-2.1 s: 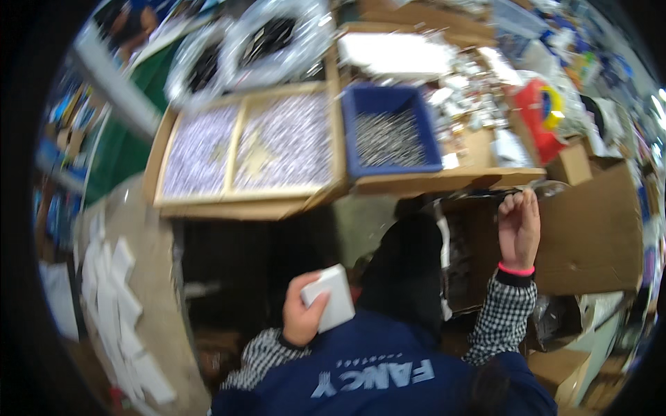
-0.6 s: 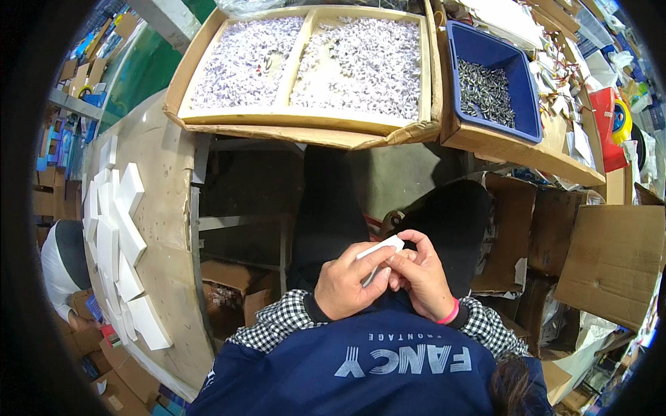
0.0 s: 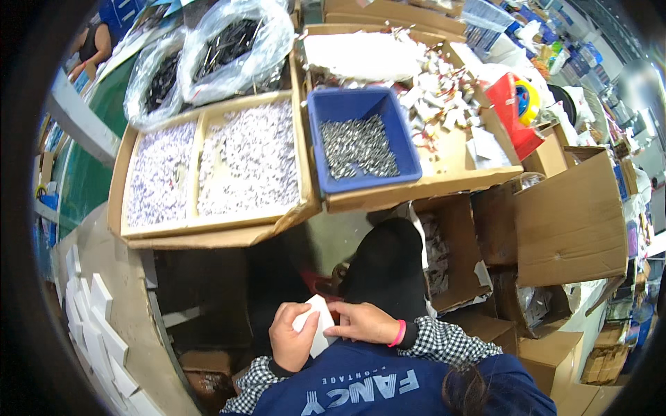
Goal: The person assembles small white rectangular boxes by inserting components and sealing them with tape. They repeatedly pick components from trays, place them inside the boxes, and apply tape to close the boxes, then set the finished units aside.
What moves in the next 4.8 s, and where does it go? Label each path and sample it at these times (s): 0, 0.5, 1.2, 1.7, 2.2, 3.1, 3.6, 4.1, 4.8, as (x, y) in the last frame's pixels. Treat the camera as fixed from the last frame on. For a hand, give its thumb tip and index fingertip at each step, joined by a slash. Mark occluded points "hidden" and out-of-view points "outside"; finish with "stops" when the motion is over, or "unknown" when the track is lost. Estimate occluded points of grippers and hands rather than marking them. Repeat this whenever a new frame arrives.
small white cardboard box: (316, 323) (237, 316) hidden hidden hidden hidden hidden hidden hidden
small white cardboard box: hidden hidden (320, 49) (334, 55) (354, 10) (310, 329) (319, 324) (319, 321) (305, 316)
left hand: (315, 316)/(306, 309) (224, 309)/(216, 294) (167, 308)/(162, 302) (278, 313)/(283, 309) (274, 305)/(273, 294) (342, 353)/(303, 281) (347, 354)/(317, 289) (347, 352)/(319, 286) (347, 343)/(312, 275)
right hand: (326, 332)/(325, 313) (334, 328)/(321, 315) (334, 346)/(319, 338) (364, 89)/(342, 46) (380, 59)/outside (353, 371)/(327, 261) (345, 355)/(329, 257) (340, 350)/(315, 275) (342, 326)/(324, 271)

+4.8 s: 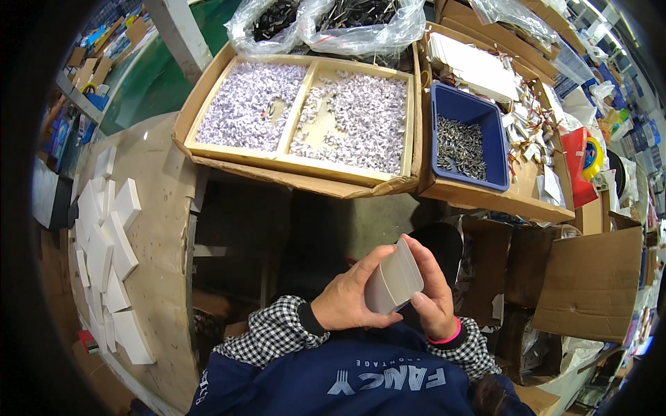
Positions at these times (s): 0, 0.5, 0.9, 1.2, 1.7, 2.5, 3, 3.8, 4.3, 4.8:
small white cardboard box: (393, 279) (396, 289) (391, 288) (391, 283) (388, 282) (389, 278) (389, 279) (391, 278) (388, 287) (397, 294)
left hand: (395, 321)/(392, 246) (399, 324)/(394, 259) (394, 314)/(393, 251) (387, 301)/(399, 250) (387, 300)/(393, 246) (388, 299)/(398, 245) (390, 300)/(390, 243) (394, 307)/(389, 239) (395, 315)/(389, 256) (404, 321)/(397, 262)
right hand: (409, 300)/(408, 245) (408, 294)/(403, 259) (402, 295)/(396, 278) (400, 289)/(402, 264) (398, 281)/(407, 255) (401, 273)/(405, 252) (399, 276)/(402, 253) (402, 295)/(401, 270) (395, 304)/(401, 286) (395, 304)/(400, 282)

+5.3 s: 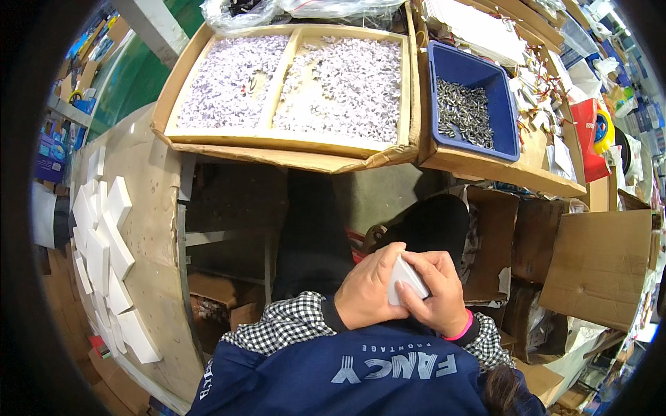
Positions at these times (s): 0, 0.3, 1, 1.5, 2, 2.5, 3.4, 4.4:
small white cardboard box: (404, 281) (401, 281) (395, 274) (393, 289) (396, 298) (389, 286) (382, 269) (382, 276)
left hand: (408, 303)/(399, 240) (409, 303)/(398, 240) (409, 290)/(398, 237) (389, 279)/(397, 235) (381, 260)/(412, 250) (362, 266)/(392, 251) (352, 247)/(384, 232) (355, 251)/(379, 241)
right hand: (400, 286)/(405, 255) (398, 288)/(401, 259) (397, 282)/(401, 256) (415, 263)/(408, 252) (404, 275)/(401, 262) (412, 266)/(410, 257) (611, 174)/(606, 169) (600, 178)/(594, 175)

